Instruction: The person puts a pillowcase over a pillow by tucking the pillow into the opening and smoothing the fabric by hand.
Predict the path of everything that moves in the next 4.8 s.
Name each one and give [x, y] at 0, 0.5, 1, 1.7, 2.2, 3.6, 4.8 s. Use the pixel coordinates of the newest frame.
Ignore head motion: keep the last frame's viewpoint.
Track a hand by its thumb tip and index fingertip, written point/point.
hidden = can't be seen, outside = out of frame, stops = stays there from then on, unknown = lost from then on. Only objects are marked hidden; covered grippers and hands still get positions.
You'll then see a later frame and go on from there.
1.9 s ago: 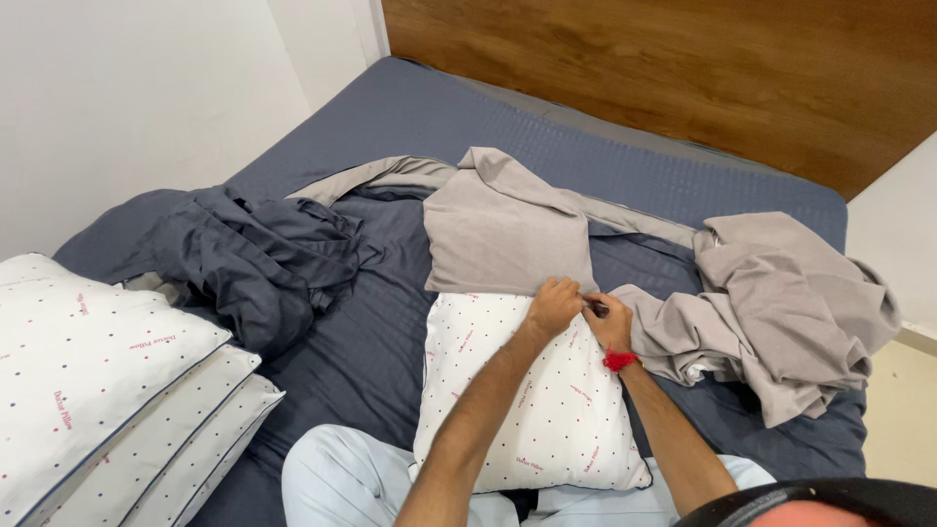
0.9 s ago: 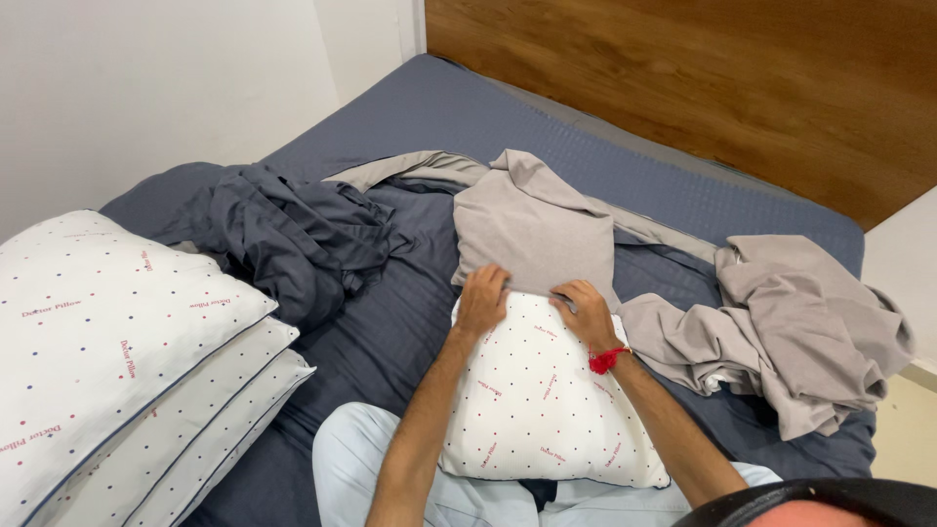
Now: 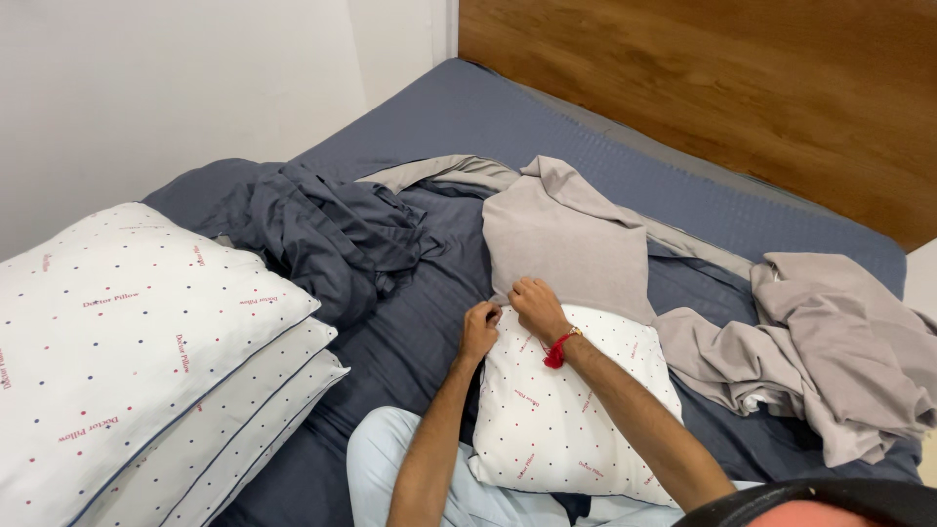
white dotted pillow: [571, 392] [572, 395] [579, 362] [570, 392] [568, 390] [573, 390] [565, 399]
grey pillowcase: [565, 246] [564, 245] [583, 211] [565, 249] [561, 242] [572, 244] [567, 254]
left hand: [493, 313]/[495, 308] [497, 308]/[497, 302] [577, 268]/[582, 251] [516, 335]/[506, 313] [490, 315]/[490, 319] [549, 302]/[551, 301] [587, 319]/[594, 316]
right hand: [525, 305]/[517, 305] [522, 309]/[513, 307] [619, 343]/[621, 332] [579, 310]/[575, 301] [503, 305]/[498, 303] [607, 313]/[604, 306] [639, 328]/[642, 320]

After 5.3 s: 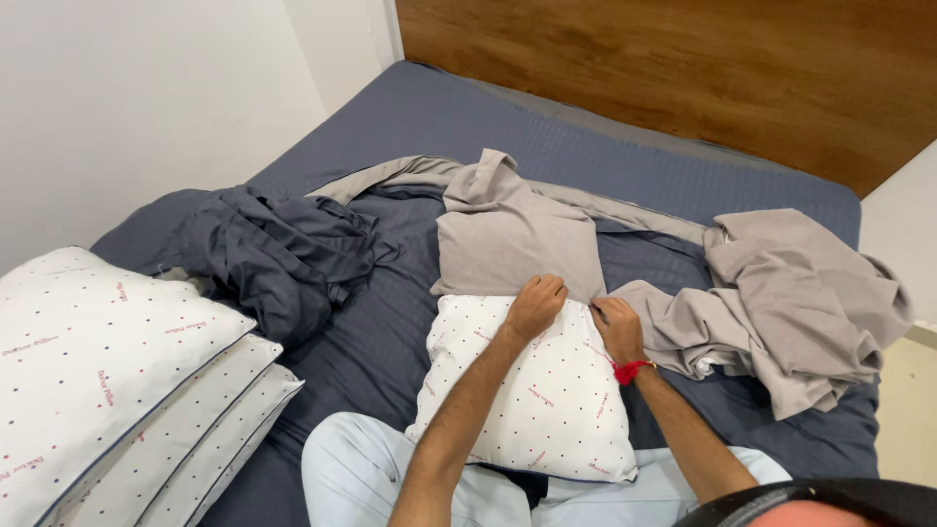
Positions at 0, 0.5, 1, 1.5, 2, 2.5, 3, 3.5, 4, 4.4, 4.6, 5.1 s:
left hand: [552, 302]/[558, 300] [565, 312]/[573, 311] [597, 339]/[597, 331] [459, 323]/[453, 305] [459, 335]/[459, 307] [427, 318]/[422, 305] [455, 316]/[457, 309] [477, 312]/[478, 307] [501, 317]/[502, 310] [533, 304]/[538, 302] [535, 311]/[536, 308] [560, 313]/[566, 313]
right hand: [592, 310]/[595, 302] [595, 322]/[594, 316] [600, 332]/[601, 327] [489, 304]/[478, 295] [445, 297]/[447, 296] [449, 302]/[442, 301] [476, 311]/[462, 311] [506, 312]/[498, 310] [537, 317]/[533, 310] [572, 308]/[574, 301] [574, 315]/[576, 308] [586, 322]/[588, 313]

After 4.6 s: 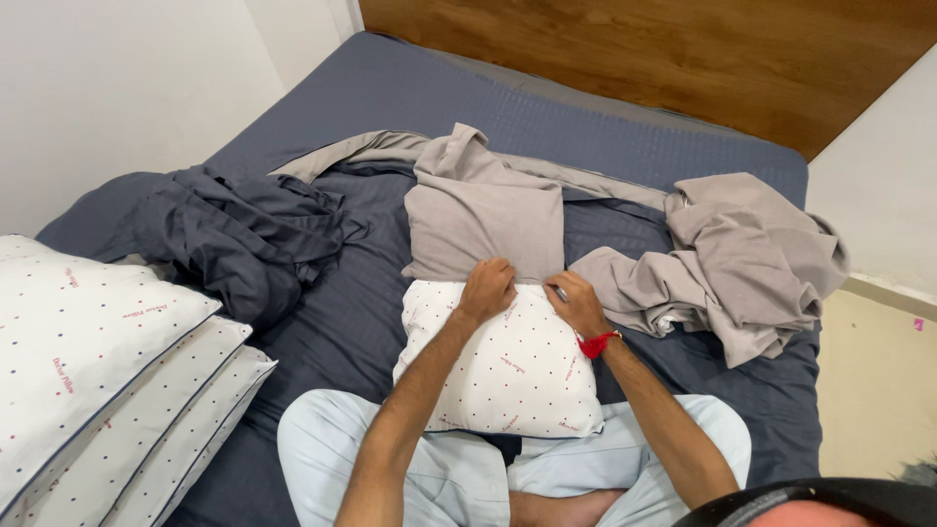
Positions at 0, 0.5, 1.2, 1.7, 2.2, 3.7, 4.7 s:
white dotted pillow: [498, 356] [493, 357] [504, 355] [503, 270] [506, 331] [501, 352] [509, 349]
grey pillowcase: [483, 215] [484, 215] [491, 217] [506, 90] [504, 207] [476, 209] [483, 207]
left hand: [509, 285]/[510, 283] [535, 286]/[540, 286] [459, 272]/[443, 249] [583, 220]/[577, 156] [449, 299]/[428, 280] [437, 280]/[435, 277] [485, 273]/[487, 272]
right hand: [547, 287]/[548, 280] [559, 294]/[561, 285] [566, 312]/[571, 296] [503, 297]/[486, 286] [569, 308]/[557, 300] [471, 275]/[465, 269] [529, 267]/[530, 263]

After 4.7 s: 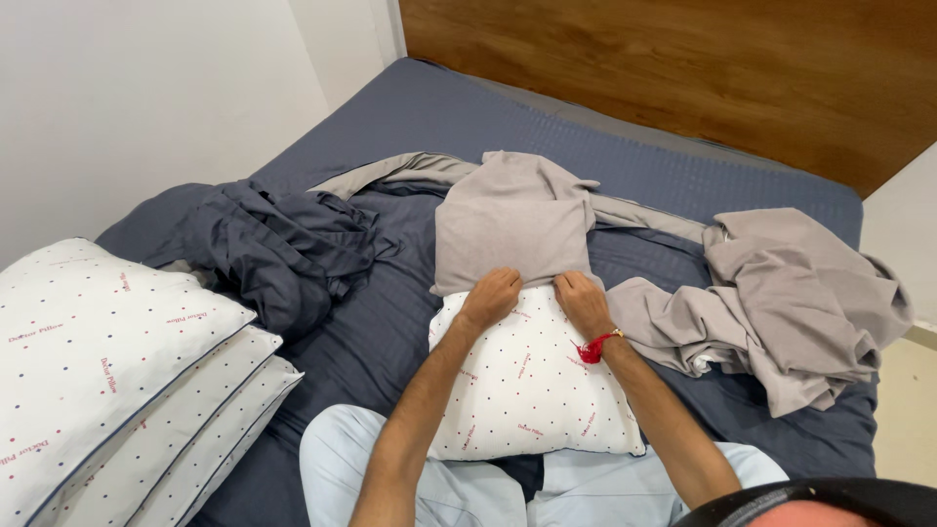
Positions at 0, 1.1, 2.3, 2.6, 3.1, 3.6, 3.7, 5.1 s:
white dotted pillow: [533, 372] [524, 375] [518, 372] [523, 370] [524, 369] [519, 370] [517, 372] [521, 254]
grey pillowcase: [512, 227] [512, 233] [504, 233] [509, 230] [507, 228] [501, 227] [506, 227] [519, 111]
left hand: [511, 293]/[513, 292] [570, 305]/[573, 308] [457, 317]/[448, 300] [464, 333]/[462, 308] [457, 320]/[460, 305] [437, 300]/[437, 290] [451, 298]/[452, 288] [453, 183]/[441, 162]
right hand: [556, 289]/[557, 286] [597, 309]/[593, 300] [509, 297]/[501, 290] [456, 291]/[451, 289] [451, 294]/[443, 289] [483, 291]/[477, 285] [485, 295]/[477, 288] [594, 202]/[602, 175]

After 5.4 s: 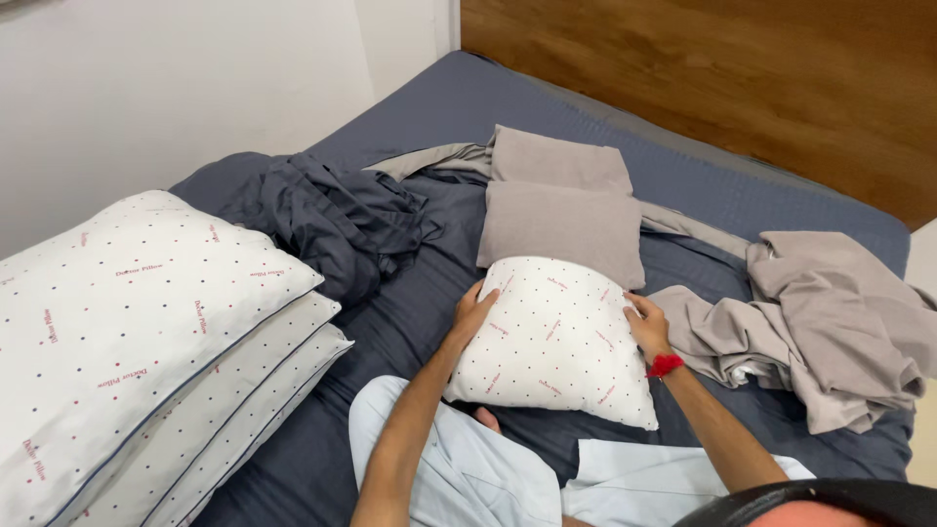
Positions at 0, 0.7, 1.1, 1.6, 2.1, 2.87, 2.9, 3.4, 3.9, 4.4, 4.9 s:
white dotted pillow: [556, 337] [550, 348] [557, 354] [556, 358] [553, 362] [553, 355] [553, 355] [547, 354] [544, 357] [537, 365] [553, 360]
grey pillowcase: [559, 205] [547, 218] [552, 219] [558, 226] [560, 226] [561, 224] [560, 223] [556, 221] [560, 225] [557, 231] [565, 228]
left hand: [500, 292]/[492, 278] [485, 309]/[483, 299] [479, 306]/[483, 303] [502, 291]/[507, 286] [525, 289]/[528, 288] [552, 293]/[557, 289] [554, 293]/[560, 289] [572, 295]/[576, 296] [601, 306]/[603, 306] [614, 328]/[618, 325] [508, 278]/[503, 260]
right hand: [624, 309]/[626, 293] [489, 280]/[489, 280] [494, 284]/[493, 283] [524, 286]/[522, 284] [552, 297]/[552, 294] [599, 299]/[599, 292] [602, 299]/[602, 291] [614, 304]/[617, 293] [624, 312]/[625, 302] [625, 328]/[625, 316] [620, 318]/[623, 301]

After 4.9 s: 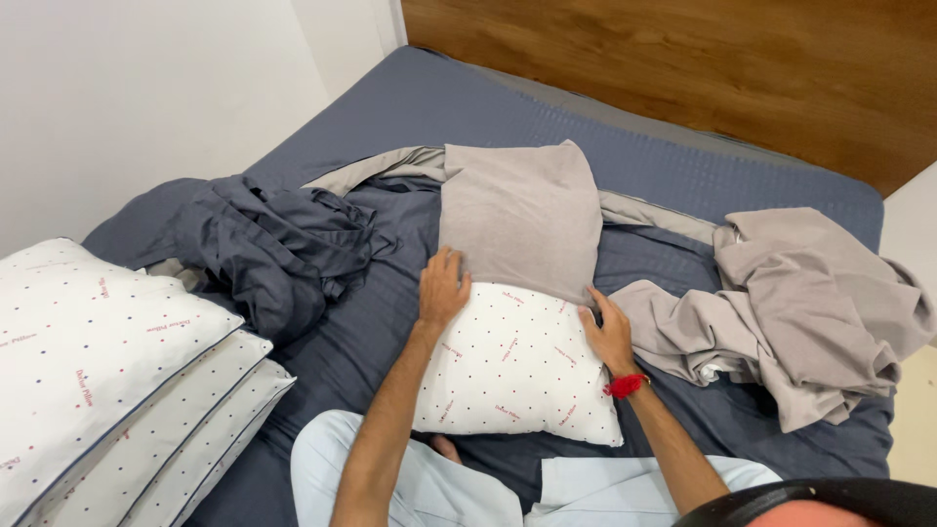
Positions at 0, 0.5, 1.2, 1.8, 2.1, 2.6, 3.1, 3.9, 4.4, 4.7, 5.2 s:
white dotted pillow: [515, 359] [520, 362] [534, 312] [518, 332] [502, 336] [513, 338] [509, 339] [527, 360] stops
grey pillowcase: [520, 218] [516, 222] [541, 170] [503, 205] [493, 205] [502, 203] [510, 204] [510, 222] stops
left hand: [465, 276]/[458, 258] [455, 289]/[452, 285] [572, 331]/[580, 305] [465, 316]/[455, 297] [453, 301]/[433, 277] [443, 312]/[450, 279] [452, 300]/[439, 277] [458, 339]/[444, 302] [463, 304]/[445, 277] [459, 308]/[445, 283] [458, 302]/[437, 285]
right hand: [583, 309]/[586, 291] [575, 305]/[576, 298] [521, 351]/[503, 345] [502, 390]/[497, 382] [445, 272]/[439, 265] [447, 260]/[447, 261] [548, 276]/[560, 251] [602, 353]/[603, 331] [602, 349]/[607, 328] [601, 352]/[601, 334] [602, 349]/[598, 345]

